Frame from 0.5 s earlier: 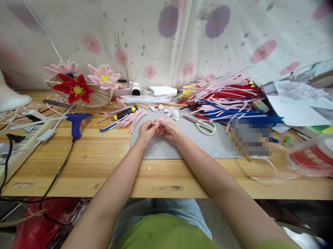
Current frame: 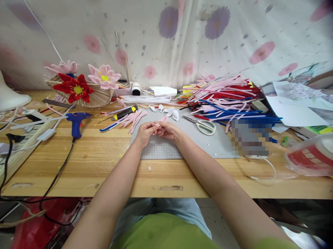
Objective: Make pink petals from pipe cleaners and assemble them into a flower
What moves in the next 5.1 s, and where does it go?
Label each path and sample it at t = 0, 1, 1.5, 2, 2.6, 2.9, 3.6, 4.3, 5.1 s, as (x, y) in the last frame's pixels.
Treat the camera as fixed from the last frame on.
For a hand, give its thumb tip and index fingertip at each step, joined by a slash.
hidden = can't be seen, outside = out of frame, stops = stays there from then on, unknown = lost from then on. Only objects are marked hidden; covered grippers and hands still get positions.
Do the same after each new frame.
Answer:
pink pipe cleaner petal: (163, 121) (154, 126) (153, 124) (151, 125) (151, 125) (152, 123) (159, 121) (163, 121) (160, 120)
left hand: (160, 126)/(159, 129) (152, 125)/(147, 131) (153, 117)/(153, 120) (151, 118)/(155, 120) (152, 117)/(157, 120) (150, 116)/(155, 118) (159, 124)/(155, 127) (162, 131)/(160, 135) (160, 130)/(159, 133)
right hand: (153, 123)/(158, 127) (158, 124)/(163, 129) (152, 121)/(156, 127) (150, 125)/(153, 129) (153, 118)/(152, 129) (154, 121)/(156, 125) (162, 116)/(163, 120) (155, 122)/(164, 126) (153, 124)/(160, 127)

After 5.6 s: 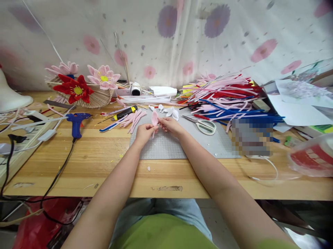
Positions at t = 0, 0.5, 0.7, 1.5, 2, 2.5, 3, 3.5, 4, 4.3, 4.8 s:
pink pipe cleaner petal: (155, 119) (154, 119) (159, 122) (153, 122) (148, 124) (152, 123) (156, 121) (156, 120) (147, 124) (148, 125) (150, 120)
left hand: (159, 126)/(156, 129) (158, 124)/(157, 127) (161, 128)/(159, 130) (155, 122)/(152, 127) (149, 120)/(146, 122) (149, 120)/(145, 127) (154, 124)/(151, 129) (156, 122)/(153, 128) (140, 113)/(143, 117) (151, 119)/(147, 116) (154, 119)/(154, 119)
right hand: (156, 118)/(159, 124) (154, 121)/(159, 125) (155, 119)/(159, 124) (155, 116)/(157, 125) (153, 128)/(152, 132) (158, 122)/(161, 123) (160, 115)/(163, 118) (161, 114)/(163, 117) (153, 129)/(151, 131) (149, 130)/(149, 132) (150, 127)/(150, 130)

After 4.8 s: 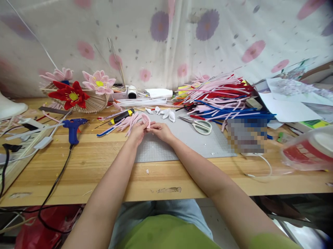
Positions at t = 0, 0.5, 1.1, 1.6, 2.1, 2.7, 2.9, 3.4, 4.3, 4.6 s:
pink pipe cleaner petal: (147, 123) (148, 121) (148, 119) (146, 124) (149, 119) (150, 118) (148, 121) (152, 120) (156, 118) (157, 115)
pink pipe cleaner petal: (117, 105) (117, 105) (117, 105) hidden hidden (140, 121) (139, 121) (143, 122) (120, 109) (112, 104)
left hand: (151, 122)/(152, 122) (152, 119)/(152, 119) (133, 110)/(133, 111) (124, 108)/(119, 103) unknown
right hand: (147, 130)/(148, 132) (146, 129)/(148, 132) (151, 126)/(149, 126) (148, 129)/(149, 131) (152, 124)/(151, 125) (147, 130)/(147, 130) (146, 132)/(145, 132) (147, 131)/(148, 135) (152, 126)/(151, 126) (152, 125)/(150, 124)

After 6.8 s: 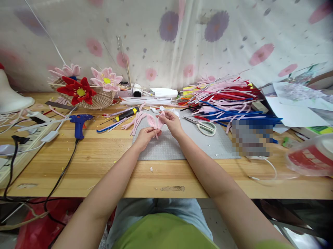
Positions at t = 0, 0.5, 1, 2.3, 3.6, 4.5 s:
pink pipe cleaner petal: (160, 120) (160, 121) (159, 120) (157, 122) (155, 120) (154, 124)
left hand: (160, 130)/(160, 131) (161, 132)/(159, 131) (159, 129)/(158, 128) (158, 128)/(157, 127) (156, 123)/(153, 123) (152, 123)/(150, 125)
right hand: (160, 114)/(159, 113) (171, 107)/(158, 112) (157, 125)/(156, 119) (155, 127)/(154, 123) (153, 124)/(157, 120) (153, 123)/(157, 121)

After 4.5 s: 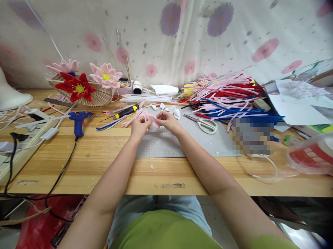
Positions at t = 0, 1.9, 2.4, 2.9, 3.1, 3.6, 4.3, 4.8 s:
pink pipe cleaner petal: (155, 122) (156, 120) (157, 120) (153, 121) (155, 119) (162, 111) (161, 111) (161, 114)
pink pipe cleaner petal: (147, 116) (148, 112) (151, 109) (148, 111) (149, 112) (147, 117) stops
left hand: (153, 121)/(150, 122) (155, 118)/(154, 118) (157, 117)/(156, 116) (155, 117)/(153, 116) (158, 117)/(155, 116) (160, 118)/(152, 116) (160, 121)/(160, 120) (161, 122)/(159, 122)
right hand: (154, 121)/(157, 119) (156, 119)/(158, 118) (157, 118)/(159, 118) (157, 122)/(157, 120) (158, 123)/(158, 121) (161, 116)/(165, 114) (159, 117)/(161, 117) (160, 118)/(161, 117)

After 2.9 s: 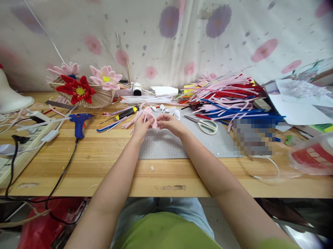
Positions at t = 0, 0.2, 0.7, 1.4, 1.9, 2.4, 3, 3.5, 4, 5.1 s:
pink pipe cleaner petal: (153, 122) (155, 120) (162, 112) (162, 112) (161, 115) (158, 124) (157, 127) (157, 126) stops
pink pipe cleaner petal: (148, 112) (149, 113) (147, 118) stops
left hand: (155, 118)/(153, 117) (158, 118)/(155, 118) (160, 119)/(152, 118) (160, 122)/(160, 121) (161, 123)/(159, 123) (158, 123)/(157, 122) (155, 121)/(155, 120) (154, 120)/(153, 117) (156, 122)/(157, 117) (155, 119)/(154, 117)
right hand: (157, 123)/(157, 121) (158, 125)/(158, 122) (161, 117)/(166, 115) (159, 118)/(161, 118) (160, 119)/(162, 118) (158, 122)/(159, 122) (156, 124)/(157, 125) (157, 121)/(158, 123) (158, 122)/(160, 124) (156, 121)/(158, 124)

